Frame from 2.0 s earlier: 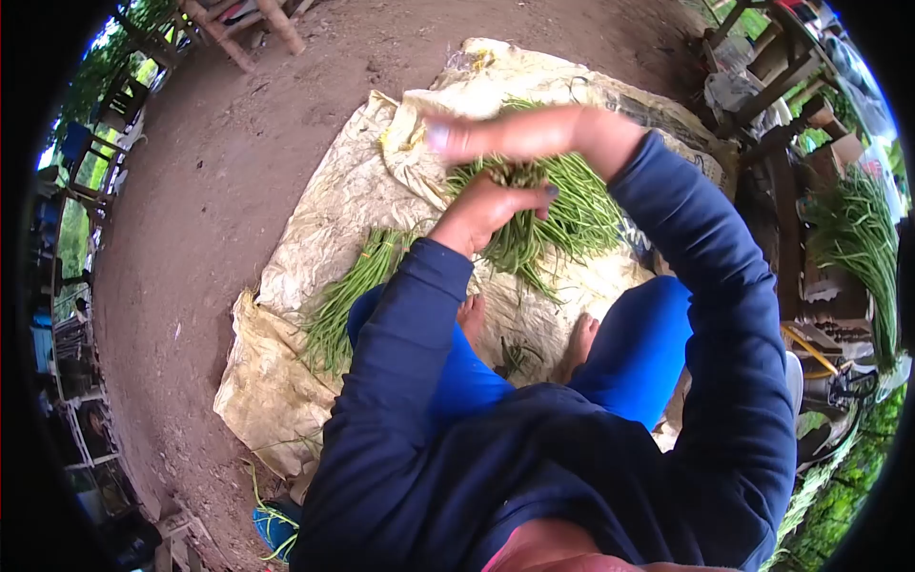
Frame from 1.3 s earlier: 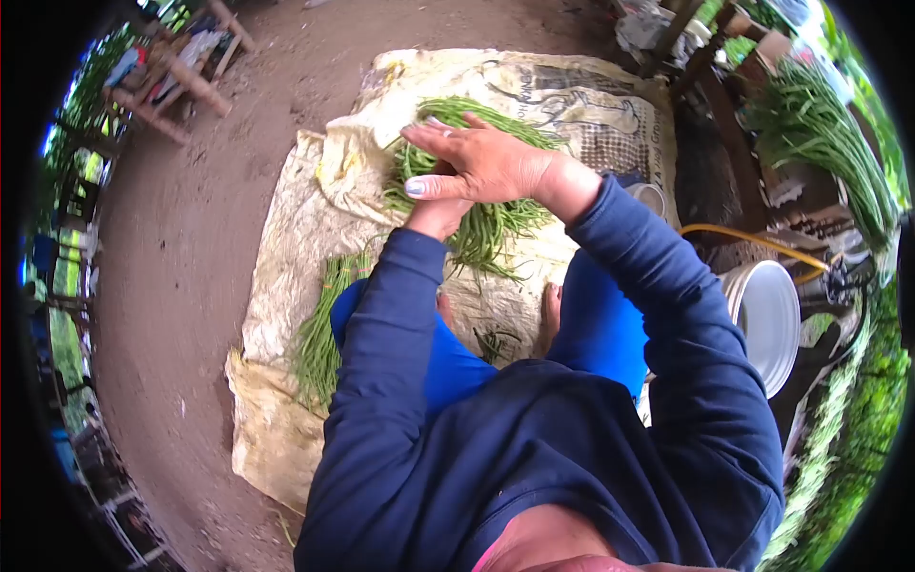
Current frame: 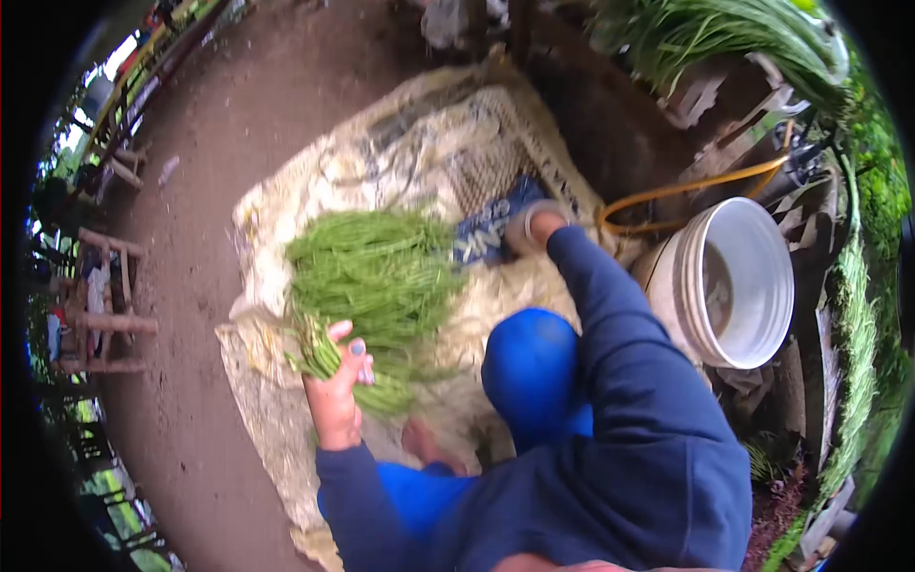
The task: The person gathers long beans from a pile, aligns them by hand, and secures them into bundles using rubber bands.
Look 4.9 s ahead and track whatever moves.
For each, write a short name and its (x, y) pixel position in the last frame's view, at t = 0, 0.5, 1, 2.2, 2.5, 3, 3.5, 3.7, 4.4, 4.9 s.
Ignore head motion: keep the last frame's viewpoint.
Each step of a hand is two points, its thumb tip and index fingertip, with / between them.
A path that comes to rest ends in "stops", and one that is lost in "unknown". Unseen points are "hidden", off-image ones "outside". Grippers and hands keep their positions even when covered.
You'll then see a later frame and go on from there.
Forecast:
bunch of long beans: (357, 378) (363, 370) (344, 348) (361, 338) (394, 329) (394, 322) (428, 319) (430, 317) (446, 316) (243, 414)
green rubber band: hidden hidden hidden (307, 386) hidden hidden hidden hidden hidden (200, 500)
left hand: (357, 342)/(345, 325) (353, 349)/(343, 333) (341, 370)/(356, 394) (290, 431)/(277, 399) (283, 438)/(303, 419) (290, 413)/(301, 401) (348, 426)/(385, 402) (335, 408)/(341, 401) (320, 465)/(346, 440) (240, 518)/(218, 501)
right hand: (521, 236)/(524, 237) (520, 231)/(522, 232) (558, 212)/(565, 198) (351, 353)/(348, 324) (309, 327)/(308, 336) (333, 446)/(278, 420) (299, 483)/(215, 407) (331, 476)/(287, 449) (251, 441)/(237, 436) (170, 398)/(161, 382)

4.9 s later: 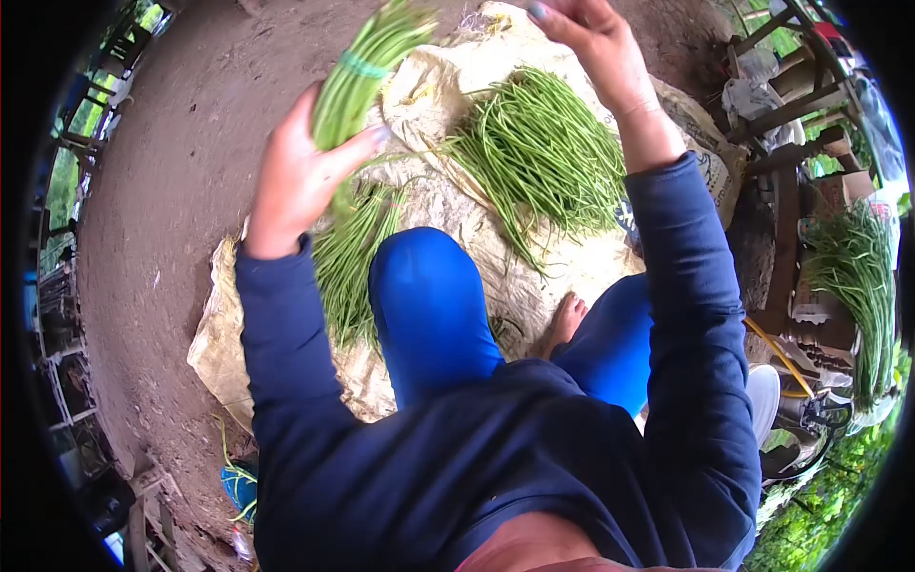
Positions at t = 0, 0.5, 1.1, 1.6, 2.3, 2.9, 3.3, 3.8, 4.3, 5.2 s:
bunch of long beans: (347, 107) (347, 245) stops
bunch of long beans: hidden hidden (575, 103) (631, 65) (581, 132) (636, 179) (628, 147) (602, 156) (612, 177) (639, 157)
left hand: (385, 132)/(368, 94) (531, 219)/(534, 175) (546, 226)/(549, 185) (569, 165)/(561, 133) (612, 139)/(607, 143) (647, 157)/(632, 118) (614, 113)/(597, 96) (581, 79)/(584, 72) (550, 72)/(555, 76) (608, 95)/(608, 97)
right hand: (556, 5)/outside (583, 131)/(601, 115) (579, 112)/(586, 106) (623, 74)/(629, 63) (632, 150)/(625, 125) (653, 130)/(644, 119) (624, 133)/(620, 119) (607, 141)/(606, 127) (622, 138)/(618, 123) (629, 142)/(622, 128)

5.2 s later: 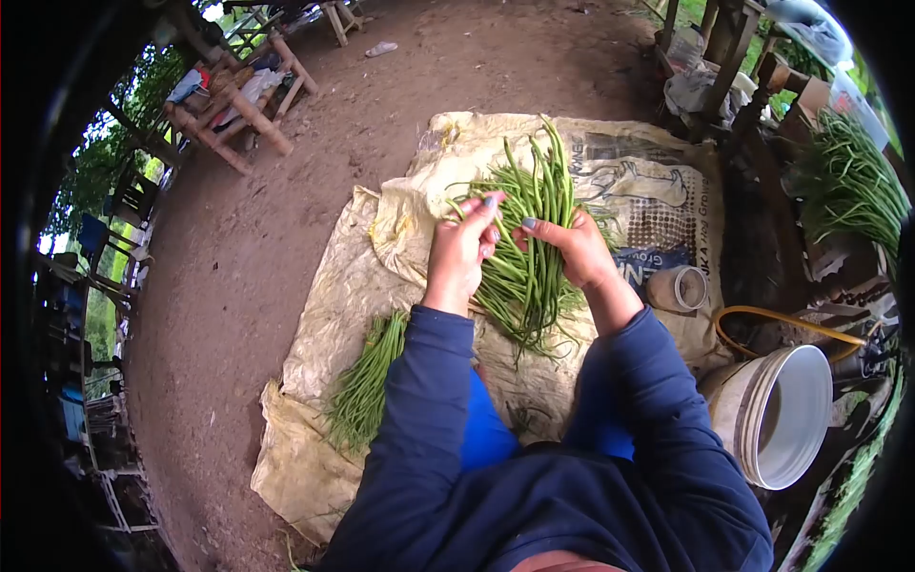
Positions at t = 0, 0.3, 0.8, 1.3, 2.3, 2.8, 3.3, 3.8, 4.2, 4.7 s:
bunch of long beans: (543, 236) (541, 240) (547, 243) (547, 249) (534, 253) (521, 256) (522, 264) (535, 258) (528, 264) (516, 261)
left hand: (489, 200)/(497, 198) (484, 192)/(497, 200) (488, 174)/(508, 190) (507, 199)/(517, 202) (515, 186)/(525, 190) (483, 175)/(496, 175) (515, 199)/(527, 207) (544, 209)/(544, 200) (527, 204)/(523, 203) (511, 201)/(509, 221)
right hand: (529, 228)/(523, 217) (528, 227)/(524, 223) (535, 224)/(530, 220) (545, 218)/(541, 205) (533, 237)/(532, 229) (547, 217)/(540, 220) (537, 227)/(527, 231) (587, 188)/(561, 208) (554, 206)/(543, 211) (553, 206)/(546, 223)

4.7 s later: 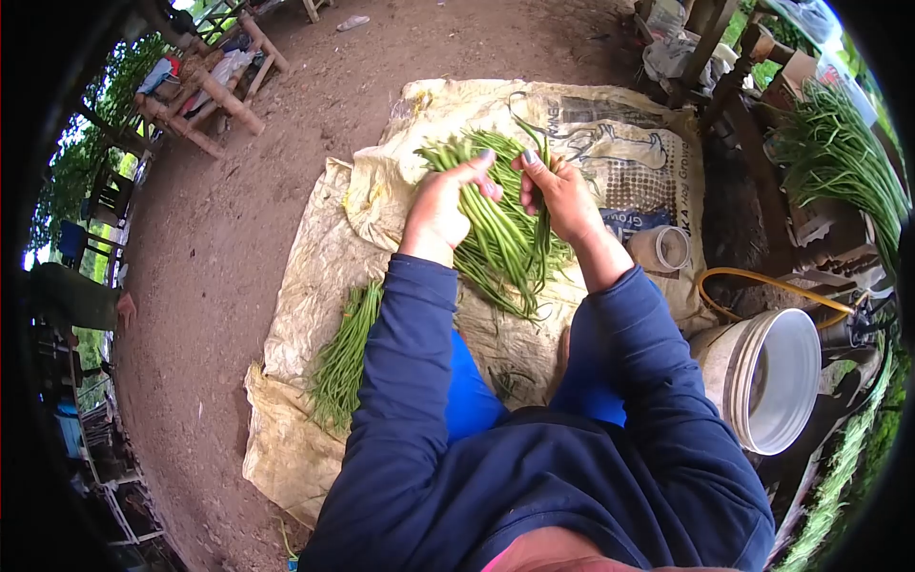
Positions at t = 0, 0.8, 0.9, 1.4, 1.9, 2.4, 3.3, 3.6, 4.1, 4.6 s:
bunch of long beans: (489, 214) (502, 222) (499, 229) (470, 236) (321, 255) (321, 252) (458, 287) (460, 289) (473, 261) (496, 243)
left hand: (482, 152)/(481, 172) (504, 162)/(513, 164) (508, 165)/(517, 166) (474, 186)/(477, 191) (295, 214)/(313, 216) (303, 206)/(306, 208) (508, 248)/(499, 240) (493, 227)/(493, 214) (482, 222)/(481, 193) (499, 186)/(488, 209)
right hand: (527, 157)/(519, 175) (525, 158)/(512, 170) (529, 155)/(515, 152) (462, 152)/(458, 158) (440, 242)/(445, 236) (448, 238)/(448, 233) (357, 250)/(370, 178) (372, 260)/(369, 184) (448, 289)/(435, 248) (663, 238)/(665, 237)

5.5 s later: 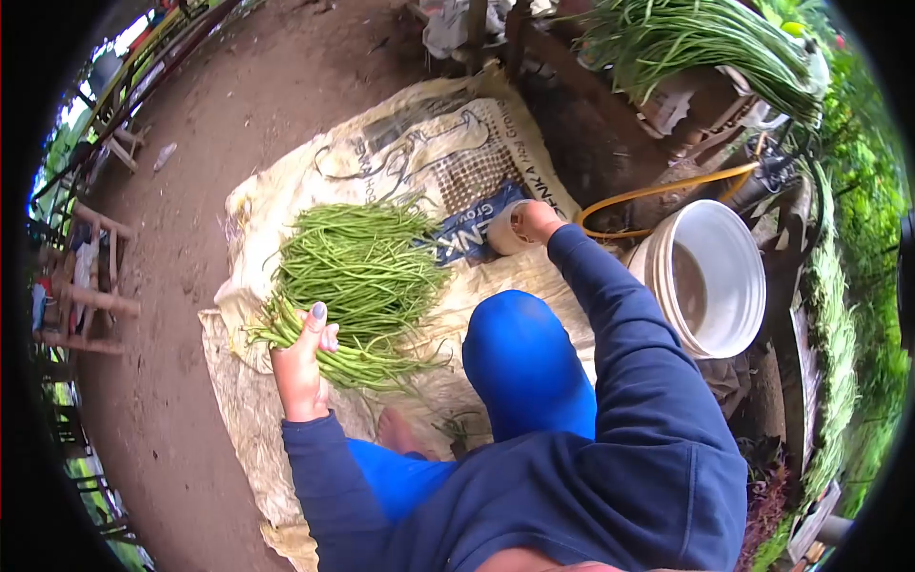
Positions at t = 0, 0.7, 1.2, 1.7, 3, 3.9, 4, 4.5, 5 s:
bunch of long beans: (340, 355) (348, 362) (367, 356) (315, 363) (355, 360) (398, 394) (395, 384) (210, 381) (302, 477)
blue rubber band: hidden hidden hidden (334, 273) hidden hidden hidden (197, 326) (284, 419)
left hand: (316, 305)/(310, 322) (377, 347)/(368, 354) (391, 380)/(370, 345) (257, 360)/(264, 360) (262, 366)/(308, 352) (310, 384)/(344, 380) (326, 388)/(345, 371) (219, 451)/(198, 429) (271, 454)/(223, 435)
right hand: (518, 229)/(525, 224) (368, 226)/(345, 189) (416, 388)/(370, 363) (335, 320)/(346, 297) (273, 322)/(275, 274) (262, 395)/(229, 352) (251, 356)/(228, 347) (149, 367)/(128, 324) (336, 301)/(329, 236)

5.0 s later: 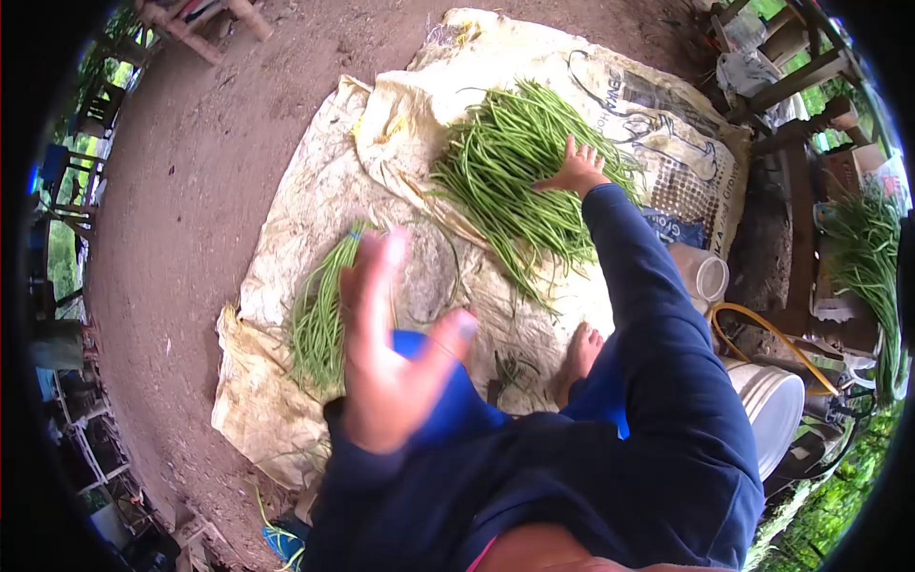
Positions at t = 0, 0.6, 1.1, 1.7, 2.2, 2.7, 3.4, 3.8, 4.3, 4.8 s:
bunch of long beans: hidden (562, 142) (587, 138) (651, 114) (579, 190) (636, 225) (674, 220) (660, 220) (650, 219) (652, 231)
left hand: (461, 316)/(398, 238) (483, 320)/(481, 273) (515, 319)/(512, 278) (573, 146)/(573, 183) (611, 148)/(611, 160) (654, 224)/(647, 227) (592, 103)/(587, 95) (528, 100)/(535, 108) (479, 113)/(515, 127) (508, 94)/(539, 115)
right hand: (535, 187)/(576, 132) (547, 150)/(556, 139) (565, 142)/(572, 132) (625, 123)/(629, 109) (591, 229)/(606, 172) (669, 167)/(637, 141) (661, 200)/(660, 181) (654, 200)/(647, 188) (657, 199)/(641, 181) (636, 211)/(624, 196)

